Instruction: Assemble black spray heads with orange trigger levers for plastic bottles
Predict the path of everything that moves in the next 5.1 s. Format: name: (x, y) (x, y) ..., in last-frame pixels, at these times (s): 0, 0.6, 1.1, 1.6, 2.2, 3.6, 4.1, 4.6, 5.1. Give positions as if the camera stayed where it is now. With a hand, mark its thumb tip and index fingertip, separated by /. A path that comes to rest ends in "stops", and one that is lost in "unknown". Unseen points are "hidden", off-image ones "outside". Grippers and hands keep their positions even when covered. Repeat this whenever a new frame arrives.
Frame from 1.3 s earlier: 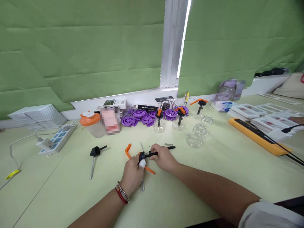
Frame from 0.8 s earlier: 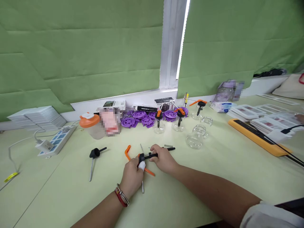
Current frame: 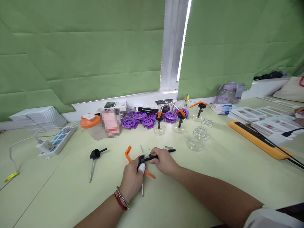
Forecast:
black spray head with metal nozzle tube: (142, 160) (138, 159) (140, 161) (141, 163) (141, 163) (141, 162) (140, 163) (140, 163) (138, 166)
orange trigger lever: (149, 174) (142, 177) (143, 181) (148, 182) (148, 182) (147, 181) (147, 181) (147, 182) (146, 187)
black plastic pump tube: (153, 157) (153, 160) (149, 163) (150, 161) (150, 160) (149, 160) (150, 160) (150, 160) (149, 164)
left hand: (143, 165)/(145, 166) (143, 163)/(140, 161) (142, 166)/(143, 159) (146, 167)/(144, 158) (147, 165)/(146, 165) (146, 167)/(146, 163) (146, 166)/(146, 163) (147, 165)/(146, 162) (146, 165)/(141, 166)
right hand: (151, 161)/(151, 156) (153, 163)/(148, 155) (149, 162)/(151, 162) (149, 164)/(151, 159) (148, 163)/(153, 157) (148, 165)/(152, 161) (148, 164)/(152, 158) (148, 164)/(152, 155) (148, 169)/(149, 158)

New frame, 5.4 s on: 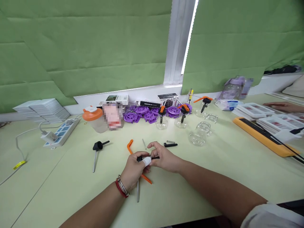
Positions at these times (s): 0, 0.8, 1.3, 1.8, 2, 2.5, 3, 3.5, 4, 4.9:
black spray head with metal nozzle tube: (140, 159) (141, 157) (142, 157) (141, 157) (142, 157) (141, 157) (141, 158) (141, 157) (142, 157) (149, 157)
black plastic pump tube: (155, 158) (154, 159) (154, 160) (155, 160) (154, 161) (154, 161) (156, 160) (153, 161) (160, 156) (172, 153)
right hand: (149, 164)/(148, 149) (147, 166)/(148, 150) (146, 170)/(147, 150) (148, 154)/(152, 157) (148, 156)/(152, 158) (151, 157)/(152, 160) (152, 147)/(154, 151) (153, 163)/(152, 163) (165, 159)/(164, 163) (174, 155)/(171, 155)

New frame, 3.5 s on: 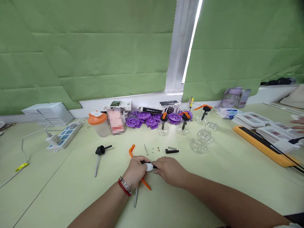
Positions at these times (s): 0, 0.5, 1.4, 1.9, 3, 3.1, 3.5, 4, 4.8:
black spray head with metal nozzle tube: (143, 163) (145, 162) (151, 163) (147, 163) hidden hidden hidden hidden hidden
orange trigger lever: (146, 184) (151, 183) (154, 184) (155, 178) (160, 177) stops
black plastic pump tube: (155, 167) (162, 162) (174, 159) (174, 159) (176, 156) (175, 157) (172, 157) (173, 153) (172, 155)
small metal spring: hidden hidden hidden hidden (166, 158) (165, 156) (166, 148) (169, 146) (172, 144)
left hand: (154, 167)/(152, 165) (154, 162)/(151, 165) (156, 160)/(153, 163) (150, 153)/(147, 158) (159, 159)/(160, 165) (159, 156)/(159, 162) (160, 147)/(161, 151) (168, 143)/(168, 148) (167, 141)/(169, 143)
right hand: (155, 169)/(154, 169) (167, 165)/(166, 170) (176, 161)/(173, 161) (176, 160)/(172, 160) (177, 158)/(173, 157) (176, 158)/(173, 157) (174, 157)/(171, 149) (172, 156)/(169, 149) (176, 150)/(174, 140)

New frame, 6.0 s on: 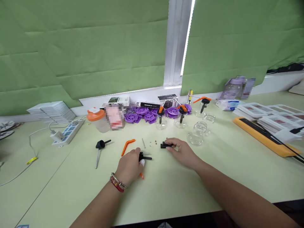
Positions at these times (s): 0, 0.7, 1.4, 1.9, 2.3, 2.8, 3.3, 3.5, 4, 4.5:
black spray head with metal nozzle tube: (141, 156) (142, 159) (139, 158) (123, 138) (122, 140) (124, 139) (119, 137) (95, 135) (114, 141) (111, 142)
orange trigger lever: (142, 175) (134, 159) (123, 170) (119, 149) (119, 149) (121, 149) (126, 144) (123, 144) (128, 144) (126, 143)
left hand: (142, 160)/(141, 157) (141, 164)/(145, 158) (140, 162)/(142, 156) (122, 141)/(123, 136) (122, 139)/(126, 136) (126, 139)/(129, 137) (120, 137)/(122, 136) (103, 134)/(97, 130) (113, 145)/(118, 136) (109, 146)/(110, 137)
right hand: (168, 147)/(165, 144) (148, 154)/(152, 161) (143, 158)/(143, 161) (147, 144)/(145, 148) (144, 151)/(140, 149) (133, 144)/(134, 151) (131, 143)/(133, 147) (130, 144)/(134, 148) (132, 150)/(133, 151) (132, 138)/(133, 136)

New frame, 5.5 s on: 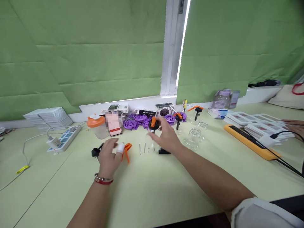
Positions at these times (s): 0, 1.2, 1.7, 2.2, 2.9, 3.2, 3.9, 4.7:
clear spray bottle with black head and orange trigger: (153, 135) (137, 180) (136, 179) (136, 179) (134, 172) (134, 173) (134, 174) (131, 170)
small brass nozzle tip: hidden (162, 141) (157, 142) (156, 142) (156, 145) (155, 145) stops
left hand: (121, 145)/(119, 139) (136, 152)/(147, 155) (136, 152)/(146, 156) (137, 153)/(146, 155) (131, 149)/(140, 151) (130, 149)/(138, 150) (131, 150)/(140, 151) (126, 147)/(135, 148)
right hand: (151, 133)/(154, 117) (156, 148)/(157, 153) (157, 144)/(158, 153) (157, 146)/(157, 149) (158, 149)/(155, 151) (157, 154)/(156, 157) (160, 148)/(160, 141) (160, 143)/(158, 136)

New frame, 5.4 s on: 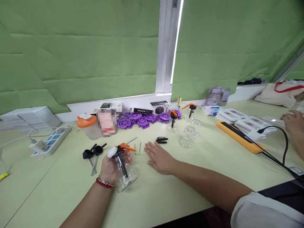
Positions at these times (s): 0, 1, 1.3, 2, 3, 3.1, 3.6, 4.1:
orange trigger lever: (122, 147) (122, 147) (122, 147) (122, 147) (130, 140) stops
orange trigger lever: (117, 148) (117, 148) (117, 148) (117, 148) (124, 139) stops
clear spray bottle with black head and orange trigger: (124, 170) (124, 170) (122, 168) (104, 160) (114, 162) (116, 160) (145, 164) (143, 161)
thin metal pin: (140, 147) (140, 147) (139, 148) (141, 140) stops
left hand: (119, 147)/(127, 149) (118, 147)/(127, 148) (114, 146)/(124, 145) (84, 146)/(99, 142) (101, 144)/(111, 142) (100, 144)/(110, 141) (131, 149)/(132, 153) (131, 148)/(130, 157)
right hand: (148, 161)/(144, 148) (142, 158)/(141, 144) (139, 162)/(136, 147) (129, 162)/(131, 147) (124, 158)/(121, 150) (127, 153)/(123, 151) (150, 152)/(150, 159) (157, 157)/(154, 144)

